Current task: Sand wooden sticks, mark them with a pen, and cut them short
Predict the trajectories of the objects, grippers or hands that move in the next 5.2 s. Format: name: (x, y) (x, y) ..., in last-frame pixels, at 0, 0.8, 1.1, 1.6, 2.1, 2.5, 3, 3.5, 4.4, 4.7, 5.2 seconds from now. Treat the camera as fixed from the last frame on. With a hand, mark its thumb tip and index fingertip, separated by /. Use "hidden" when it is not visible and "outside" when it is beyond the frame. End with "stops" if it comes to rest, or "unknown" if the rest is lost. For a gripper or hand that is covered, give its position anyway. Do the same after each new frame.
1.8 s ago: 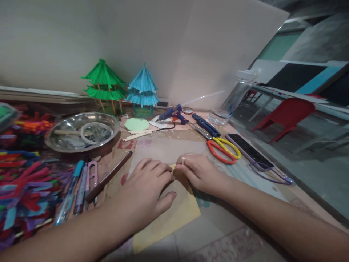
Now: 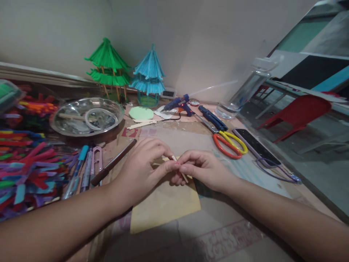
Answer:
short wooden stick: (181, 170) (189, 156) (188, 157) (194, 157) (194, 165) (191, 164) (198, 155) (191, 154) (190, 151) (191, 156) (192, 157)
yellow sandpaper sheet: (165, 196) (169, 196) (170, 195) (171, 196) (172, 195) (172, 199) (173, 196) (171, 197) (170, 198) stops
left hand: (177, 160)/(172, 165) (183, 169)/(183, 172) (183, 169)/(182, 173) (185, 177)/(180, 175) (183, 176)/(182, 176) (189, 183)/(181, 180) (185, 176)/(185, 177) (178, 182)/(181, 173) (175, 182)/(178, 175) (175, 183)/(178, 175) (174, 183)/(175, 176)
right hand: (178, 167)/(177, 170) (191, 139)/(190, 150) (188, 141)/(190, 152) (199, 149)/(191, 150) (205, 146)/(199, 158) (188, 159)/(188, 163) (196, 144)/(194, 154) (184, 158)/(185, 161) (183, 162)/(183, 169) stops

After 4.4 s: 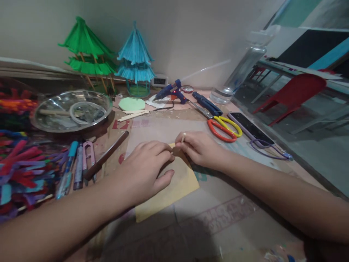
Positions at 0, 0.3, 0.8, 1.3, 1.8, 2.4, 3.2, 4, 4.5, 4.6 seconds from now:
short wooden stick: (183, 139) (184, 144) (185, 145) (182, 148) (184, 146) (180, 148) (180, 143) (182, 147) (182, 145) (182, 150)

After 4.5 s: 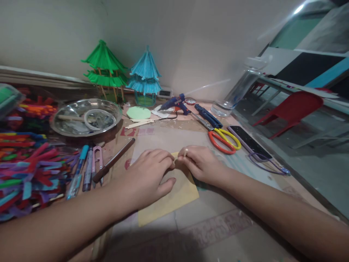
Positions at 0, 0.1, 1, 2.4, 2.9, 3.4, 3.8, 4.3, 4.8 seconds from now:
short wooden stick: (185, 154) (184, 158) (186, 159) (207, 129) (238, 144) (216, 134) (191, 156) (192, 162) (193, 163)
yellow sandpaper sheet: (167, 194) (167, 194) (165, 186) (165, 184) (174, 181) (167, 165) (166, 169) stops
left hand: (171, 179)/(172, 172) (171, 179)/(172, 172) (175, 162)/(172, 163) (177, 162)/(177, 159) (178, 159)/(179, 157) (171, 168)/(172, 158) (170, 174)/(175, 159) (172, 173)/(177, 166) (172, 173)/(176, 166)
right hand: (177, 158)/(177, 166) (176, 159)/(177, 167) (179, 163)/(184, 163) (216, 125)/(204, 134) (263, 89)/(234, 138) (211, 126)/(207, 140) (183, 155)/(184, 168) (183, 162)/(184, 171) (184, 164)/(184, 170)

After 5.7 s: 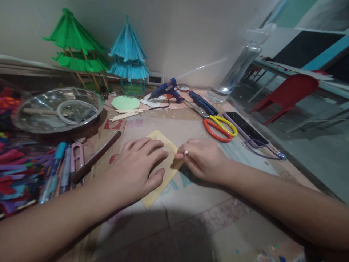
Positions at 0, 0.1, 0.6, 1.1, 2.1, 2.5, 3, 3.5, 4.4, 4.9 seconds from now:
short wooden stick: (185, 154) (183, 164) (184, 153) (177, 149) (189, 146) (190, 145) (193, 144) (192, 147) (181, 145) (183, 149)
yellow sandpaper sheet: (157, 165) (157, 166) (157, 166) (155, 173) (157, 167) (160, 166) (159, 165) (159, 165) (157, 164) (156, 165)
left hand: (162, 168)/(167, 159) (162, 168)/(167, 159) (161, 168)/(167, 159) (168, 159)/(164, 158) (172, 165)/(172, 168) (171, 163)/(173, 165) (165, 163)/(171, 162) (165, 164)/(171, 163) (163, 168)/(167, 162) (162, 169)/(164, 165)
right hand: (175, 162)/(176, 167) (176, 162)/(177, 167) (177, 150)/(180, 158) (174, 150)/(175, 151) (191, 139)/(189, 148) (189, 138)/(190, 149) (193, 139)/(189, 148) (193, 143)/(187, 149) (174, 153)/(180, 156) (174, 155)/(179, 160)

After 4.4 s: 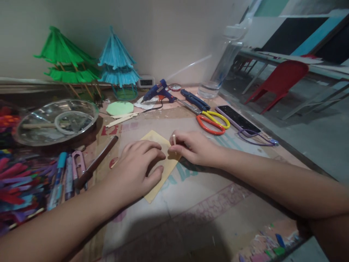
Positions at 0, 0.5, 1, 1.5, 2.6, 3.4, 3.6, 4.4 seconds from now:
short wooden stick: (174, 143) (177, 146) (177, 148) (176, 150) (178, 149) (177, 136) (175, 138) (171, 148)
left hand: (160, 166)/(164, 160) (159, 167)/(162, 163) (158, 167)/(161, 164) (159, 168)/(162, 165) (158, 169)/(162, 165) (156, 167)/(163, 162) (159, 165)/(163, 161) (171, 167)/(170, 166)
right hand: (168, 151)/(175, 153) (169, 152)/(174, 157) (169, 156)/(171, 160) (169, 158)/(171, 163) (171, 147)/(175, 152) (174, 128)/(175, 139) (173, 134)/(173, 142) (170, 147)/(168, 154)

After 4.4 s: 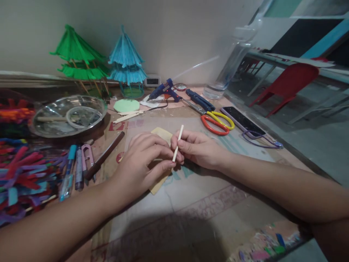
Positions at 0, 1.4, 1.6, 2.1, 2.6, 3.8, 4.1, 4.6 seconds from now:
short wooden stick: (178, 143) (181, 143) (176, 148) (178, 153) (179, 154) (195, 126) (188, 136) (200, 121)
yellow sandpaper sheet: (156, 160) (158, 159) (158, 159) (157, 160) (157, 161) (140, 128) (144, 132) (146, 128)
left hand: (176, 162)/(175, 161) (165, 161)/(165, 156) (164, 161)/(165, 157) (163, 162)/(164, 159) (163, 163)/(165, 159) (140, 129)/(131, 118) (144, 132)/(134, 118) (147, 135)/(137, 114)
right hand: (177, 142)/(174, 149) (176, 148)/(177, 155) (175, 152)/(175, 160) (178, 153)/(177, 162) (179, 153)/(177, 162) (193, 130)/(193, 142) (186, 148)/(197, 167) (195, 123)/(195, 137)

